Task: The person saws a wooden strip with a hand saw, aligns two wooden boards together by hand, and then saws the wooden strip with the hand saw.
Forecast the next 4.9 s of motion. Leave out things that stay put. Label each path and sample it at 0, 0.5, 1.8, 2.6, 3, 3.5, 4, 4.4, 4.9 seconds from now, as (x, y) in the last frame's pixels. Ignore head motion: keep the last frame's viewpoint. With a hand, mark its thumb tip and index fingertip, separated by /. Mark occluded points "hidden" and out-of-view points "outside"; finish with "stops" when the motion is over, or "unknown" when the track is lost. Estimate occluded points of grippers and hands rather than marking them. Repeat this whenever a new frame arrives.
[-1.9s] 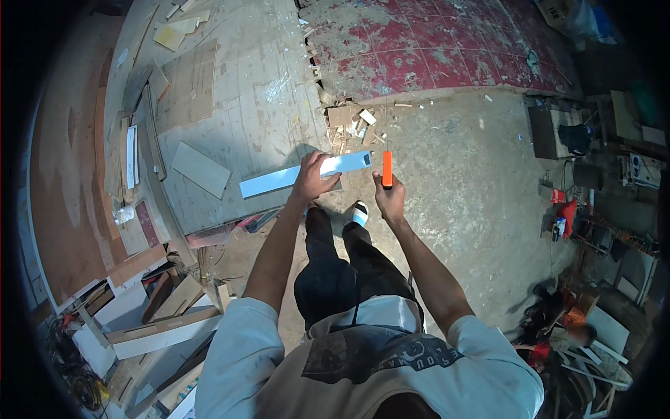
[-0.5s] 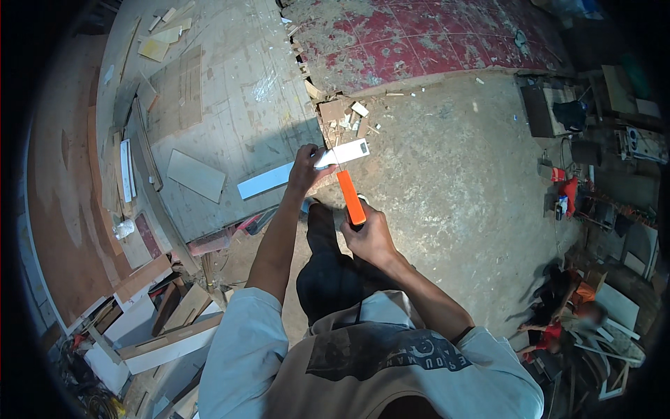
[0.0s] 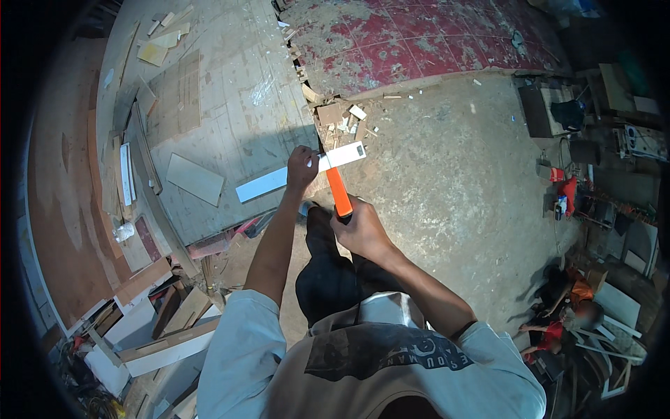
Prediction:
hand saw with orange handle: (338, 191) (335, 192) (329, 187) (342, 192) (335, 185) (333, 170) (334, 174) (329, 163) (332, 180)
left hand: (320, 154)/(314, 154) (317, 145)/(314, 155) (310, 149)/(308, 156) (313, 145)/(311, 150) (315, 144)/(314, 150) (313, 144)/(312, 150) (311, 145)/(310, 152) (316, 145)/(314, 151) (309, 145)/(308, 153)
right hand: (334, 218)/(340, 214) (321, 211)/(332, 201) (325, 208)/(328, 193) (337, 216)/(336, 197) (330, 203)/(329, 187) (328, 190)/(329, 172) (330, 192)/(331, 180) (327, 187)/(326, 165) (328, 199)/(329, 188)

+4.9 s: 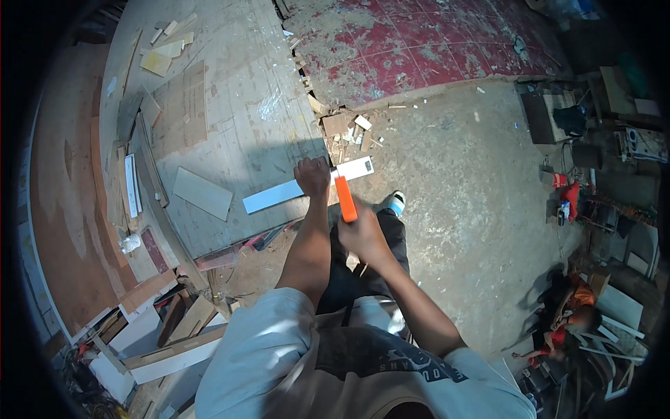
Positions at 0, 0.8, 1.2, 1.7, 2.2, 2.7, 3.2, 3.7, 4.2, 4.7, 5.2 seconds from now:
hand saw with orange handle: (345, 198) (352, 211) (353, 208) (343, 190) (355, 207) (345, 186) (343, 171) (350, 213) (353, 201) (344, 181) (349, 188)
left hand: (319, 158)/(318, 166) (330, 158)/(324, 162) (333, 188)/(328, 167) (333, 188)/(326, 168) (333, 186)/(325, 167) stops
right hand: (342, 216)/(342, 205) (346, 234)/(347, 218) (340, 234)/(350, 219) (333, 208)/(339, 198) (346, 220)/(350, 213) (336, 205)/(342, 195) (338, 189)/(342, 182) (343, 230)/(347, 210) (346, 220)/(348, 210) (337, 195)/(339, 187) (340, 199)/(344, 191)

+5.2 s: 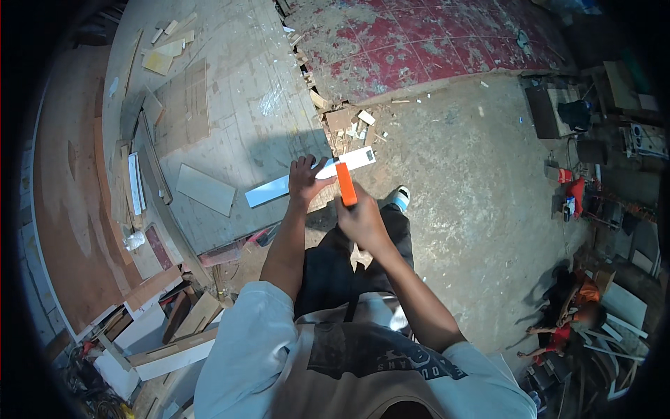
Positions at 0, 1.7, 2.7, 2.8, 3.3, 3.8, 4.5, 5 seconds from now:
hand saw with orange handle: (345, 183) (337, 156) (333, 158) (340, 184) (358, 231) (346, 188) (343, 205) (341, 164)
right hand: (336, 194)/(341, 186) (332, 175)/(335, 164) (324, 175)/(330, 168) (330, 198)/(337, 186) (348, 256)/(355, 241) (340, 208)/(349, 193) (338, 227)/(340, 207) (341, 186)/(343, 172)

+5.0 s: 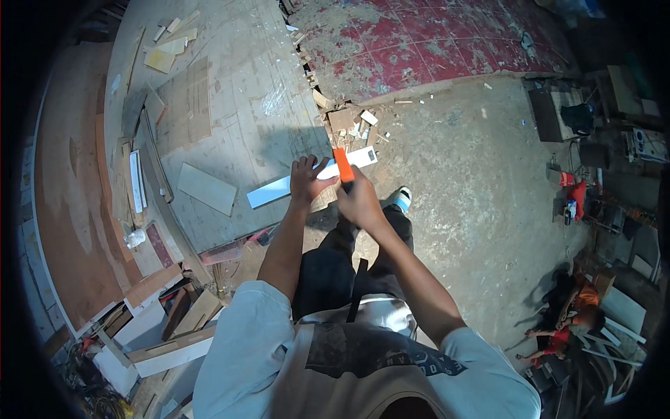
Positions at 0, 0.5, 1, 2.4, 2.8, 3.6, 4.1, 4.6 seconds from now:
hand saw with orange handle: (343, 166) (338, 161) (338, 168) (344, 198) (343, 189) (340, 168) (339, 194) (343, 160)
right hand: (342, 188)/(345, 174) (336, 184)/(337, 167) (335, 193)/(337, 180) (339, 216)/(342, 197) (343, 214)/(344, 194) (341, 196)/(341, 173) (338, 213)/(337, 197) (342, 184)/(343, 169)

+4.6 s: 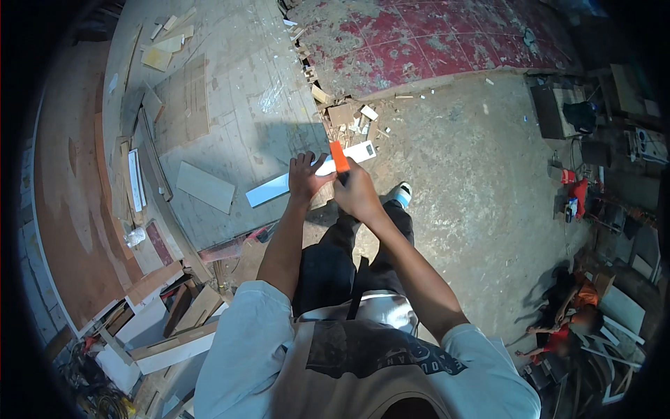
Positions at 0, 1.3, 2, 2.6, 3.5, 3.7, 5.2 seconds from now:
hand saw with orange handle: (339, 157) (369, 258) (335, 165) (370, 264) (356, 190) (360, 215) (320, 147)
right hand: (339, 182)/(339, 167) (368, 291)/(371, 276) (334, 190)/(337, 175) (363, 297)/(373, 268) (347, 235)/(350, 218) (353, 258)/(359, 234) (318, 170)/(327, 156)

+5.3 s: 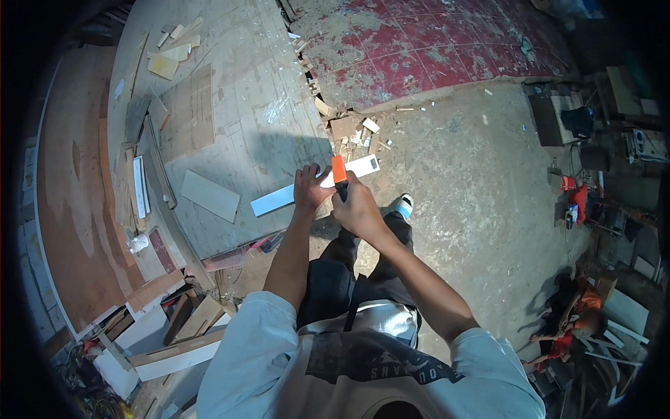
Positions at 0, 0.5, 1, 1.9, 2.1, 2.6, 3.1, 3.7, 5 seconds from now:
hand saw with orange handle: (339, 170) (337, 146) (341, 168) (381, 265) (396, 246) (354, 185) (348, 185) (345, 158) (347, 207)
right hand: (332, 189)/(339, 174) (333, 168)/(339, 157) (339, 192)/(343, 179) (373, 315)/(380, 274) (388, 295)/(391, 268) (350, 217)/(353, 206) (343, 212)/(349, 196) (341, 180)/(345, 165) (346, 238)/(345, 218)

